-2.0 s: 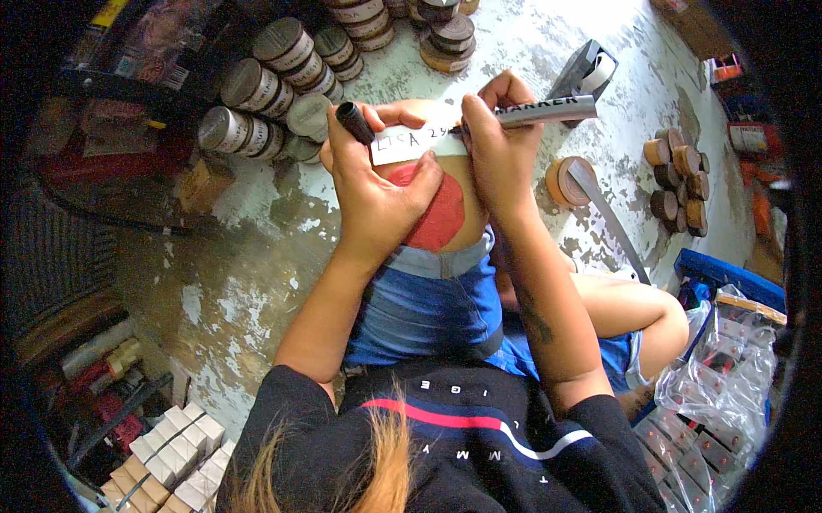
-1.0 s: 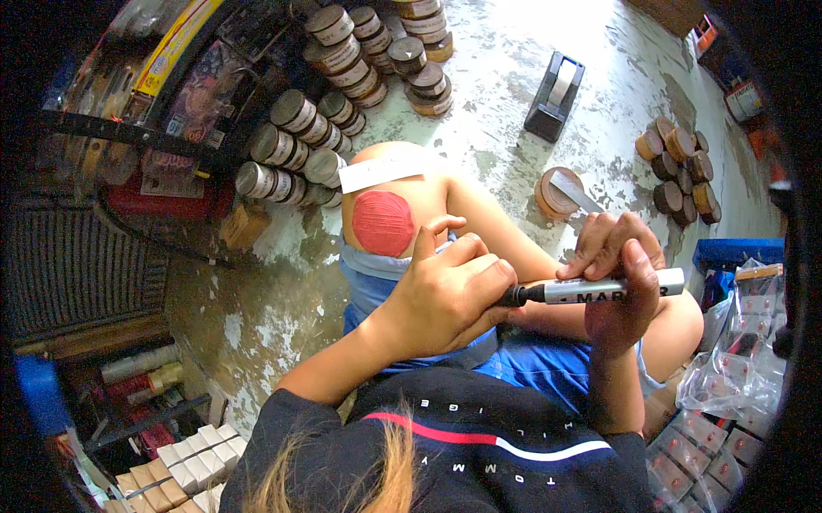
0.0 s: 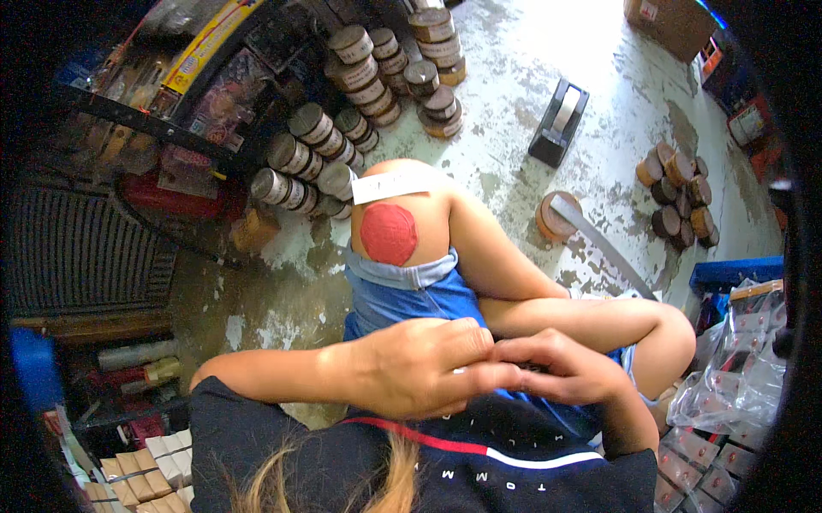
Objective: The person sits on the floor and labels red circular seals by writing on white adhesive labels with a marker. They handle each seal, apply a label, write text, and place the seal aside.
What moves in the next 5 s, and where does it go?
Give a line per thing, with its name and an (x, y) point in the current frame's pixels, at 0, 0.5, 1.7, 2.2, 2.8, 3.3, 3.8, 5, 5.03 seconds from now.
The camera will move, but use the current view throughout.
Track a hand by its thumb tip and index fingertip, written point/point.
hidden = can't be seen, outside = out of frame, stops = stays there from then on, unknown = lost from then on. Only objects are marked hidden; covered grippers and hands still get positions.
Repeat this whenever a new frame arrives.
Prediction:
silver permanent marker: (520, 367) hidden hidden (658, 254) stops
white handwritten paper label: (390, 185) (390, 185) (388, 183) (494, 184) (599, 195) (586, 211) (610, 187) (579, 211) (578, 212)
long metal ruler: (606, 248) (606, 248) (603, 250) hidden hidden (608, 202) stops
brown bundle of discs: (559, 215) (559, 215) (559, 215) (559, 215) (556, 213) (556, 212) (579, 210) stops
left hand: (466, 394)/(503, 373) (455, 426)/(495, 408) (376, 196)/(357, 162) (470, 186)/(474, 152) (557, 245)/(530, 173) (555, 233)/(551, 186) (575, 233)/(583, 173) (571, 227)/(578, 193) (571, 228)/(578, 193)
right hand: (506, 381)/(485, 369) (470, 419)/(462, 407) (604, 256)/(605, 253) (599, 212)/(598, 179) (595, 186)/(595, 183) (584, 200)/(580, 198) (603, 187)/(605, 186) (584, 235)/(595, 209) (584, 238)/(594, 211)

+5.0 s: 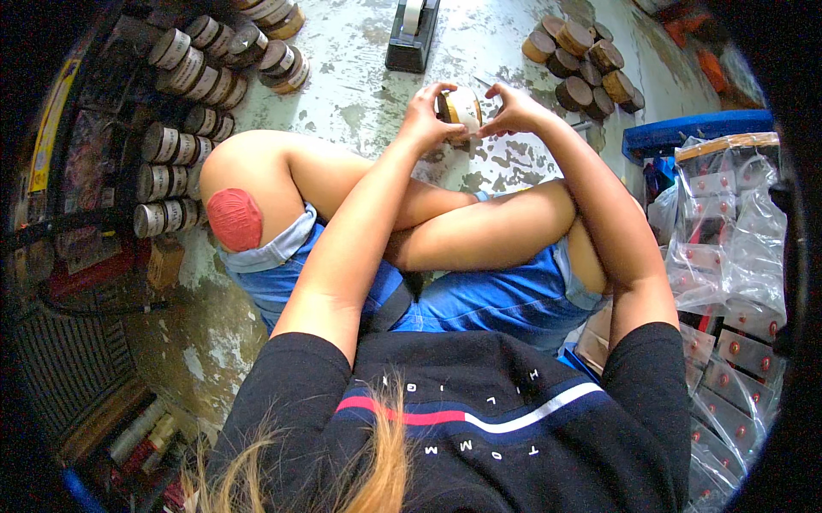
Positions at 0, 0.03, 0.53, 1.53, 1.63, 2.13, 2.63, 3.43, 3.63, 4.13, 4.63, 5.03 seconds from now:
white handwritten paper label: (465, 109) (464, 109) (454, 104) (413, 104) (412, 104) (424, 101) (443, 98) (440, 90) (438, 84) (438, 95) stops
brown bundle of discs: (460, 110) (460, 111) (457, 105) (414, 106) (415, 105) (427, 103) (447, 100) (441, 95) stops
strip of clear tape: hidden hidden hidden hidden hidden hidden (437, 48) (435, 80) (436, 77) (438, 72) (442, 110) (443, 113)
left hand: (460, 128)/(455, 90) (460, 129)/(456, 91) (447, 125)/(451, 84) (412, 126)/(407, 83) (413, 124)/(409, 82) (421, 120)/(416, 80) (443, 114)/(435, 74) (442, 109)/(430, 70) (441, 108)/(418, 63) (438, 114)/(428, 79) stops
right hand: (476, 132)/(483, 101) (477, 135)/(483, 104) (468, 131)/(465, 111) (432, 83)/(438, 70) (430, 70)/(437, 53) (439, 59)/(439, 50) (438, 42)/(439, 49) (449, 110)/(451, 116) (453, 107)/(454, 113) (456, 107)/(454, 112) (445, 127)/(443, 137) (445, 127)/(444, 136)

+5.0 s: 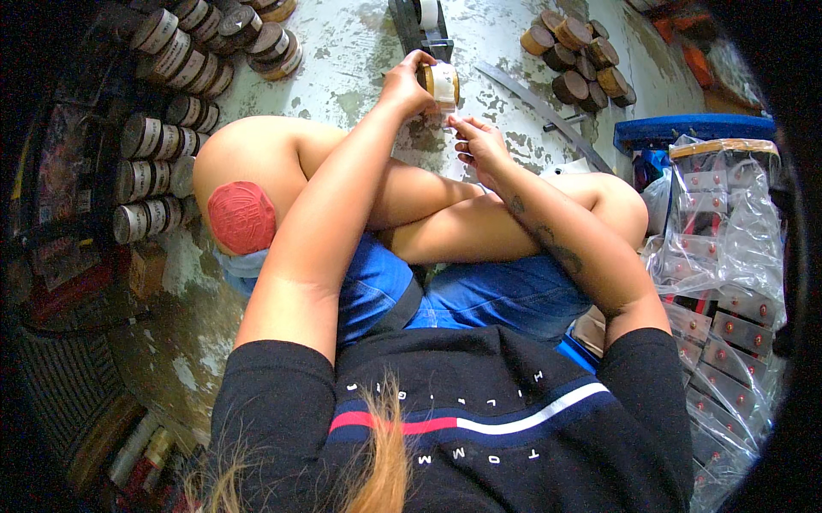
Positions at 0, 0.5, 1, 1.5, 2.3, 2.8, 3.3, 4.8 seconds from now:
white handwritten paper label: (442, 83) (444, 83) (440, 82) (439, 76) (435, 76) (433, 74) (431, 69) (442, 67)
brown bundle of discs: (439, 86) (440, 89) (440, 90) (439, 87) (436, 90) (433, 89) (432, 94) (438, 60)
strip of clear tape: (447, 103) (448, 103) (443, 100) (443, 97) hidden hidden hidden (436, 35)
left hand: (435, 104)/(433, 66) (435, 76)/(432, 63) (439, 86)/(429, 62) (440, 107)/(415, 52) (443, 115)/(416, 74) (450, 118)/(431, 99) (449, 88)/(437, 89) (454, 71)/(412, 35)
right hand: (450, 117)/(447, 126) (448, 118)/(446, 125) (439, 120)/(443, 127) (439, 120)/(450, 122) (441, 77)/(451, 74) (432, 74)/(429, 78) (435, 78)/(434, 76) (451, 57)/(440, 58)

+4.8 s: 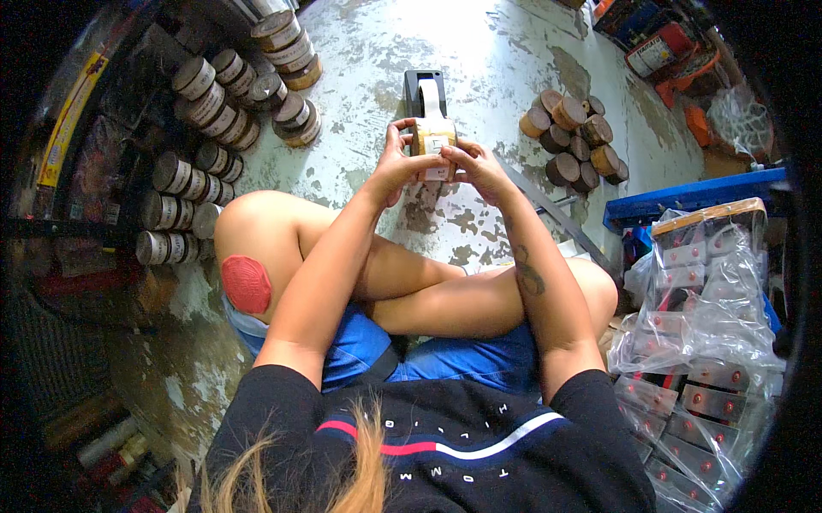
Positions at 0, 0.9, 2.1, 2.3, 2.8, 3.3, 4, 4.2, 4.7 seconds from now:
white handwritten paper label: (437, 156) hidden hidden hidden (453, 172) (451, 207) (452, 207) (452, 207) (446, 221)
brown bundle of discs: (434, 149) (460, 150) (450, 142) (444, 151) (451, 183) (442, 211) (440, 211) (439, 210) (438, 220)
strip of clear tape: (434, 124) hidden hidden (432, 116) (438, 140) (443, 168) (442, 180) (443, 180) (446, 189)
left hand: (445, 162)/(414, 122) (457, 163)/(441, 130) (444, 165)/(418, 114) (434, 140)/(435, 149) (453, 185)/(440, 166) (451, 216)/(434, 195) (452, 217)/(435, 195) (449, 221)/(430, 192) (437, 237)/(429, 193)
right hand: (444, 148)/(438, 145) (473, 161)/(463, 141) (451, 174)/(460, 123) (445, 188)/(446, 122) (468, 227)/(449, 164) (446, 157)/(444, 173) (431, 169)/(441, 169) (433, 171)/(444, 167) (445, 182)/(447, 182)

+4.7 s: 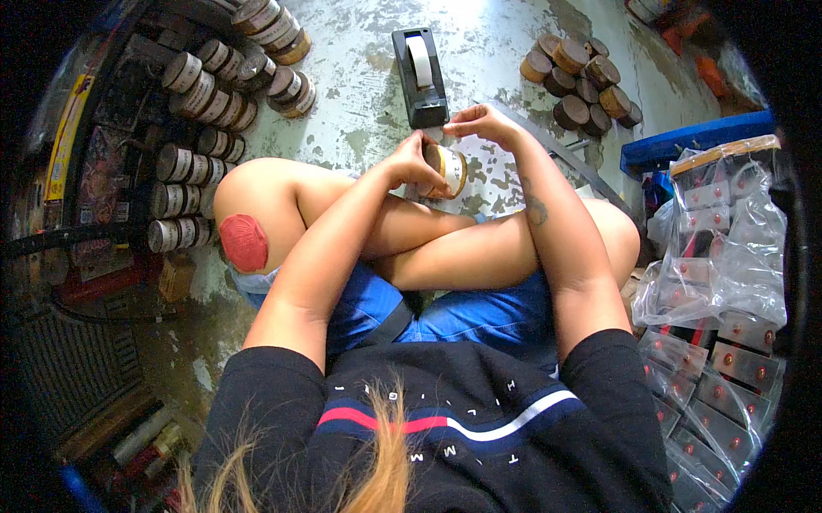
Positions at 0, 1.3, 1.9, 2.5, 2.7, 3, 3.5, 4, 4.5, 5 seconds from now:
brown bundle of discs: (444, 172) (439, 180) (429, 168) (361, 100) (362, 102) (372, 111) (360, 46) (315, 24) (334, 4) (334, 4)
left hand: (444, 188)/(433, 146) (435, 203)/(434, 130) (440, 189)/(418, 161) (388, 101)/(336, 97) (392, 108)/(337, 97) (369, 131)/(382, 90) (353, 66)/(365, 32) (308, 28)/(310, 7) (375, 51)/outside (281, 324)/(210, 305)
right hand: (446, 132)/(450, 133) (432, 138)/(438, 135) (470, 113)/(469, 109) (457, 86)/(457, 81) (454, 82)/(455, 75) (432, 56)/(429, 45) (429, 131)/(427, 119) (441, 133)/(436, 121) (513, 109)/(512, 92) (586, 75)/(621, 71)

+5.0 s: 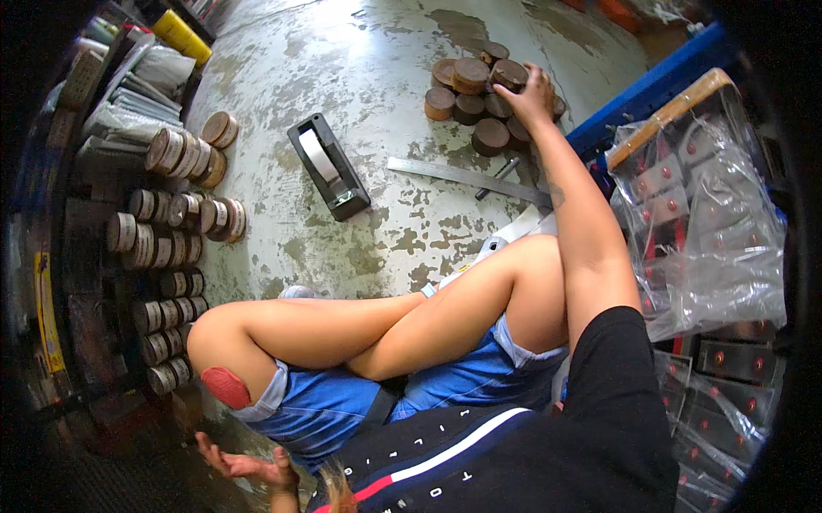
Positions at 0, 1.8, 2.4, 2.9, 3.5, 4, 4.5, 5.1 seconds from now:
red round disc: (225, 387) (236, 396) (383, 236) stops
brown bundle of discs: (509, 77) (362, 269) (362, 269) hidden hidden hidden hidden hidden
left hand: (279, 446)/(217, 448) (240, 393)/(217, 377) (381, 235)/(373, 215) (380, 244)/(367, 225) (385, 257)/(369, 220) (386, 257)/(375, 224) (385, 250)/(377, 224) (383, 241)/(376, 225)
right hand: (493, 89)/(526, 66) (395, 196)/(397, 154) (391, 235)/(384, 221) (393, 241)/(389, 219) (388, 247)/(391, 219) (389, 247)/(387, 223) (389, 245)/(387, 223) (386, 237)/(387, 223)

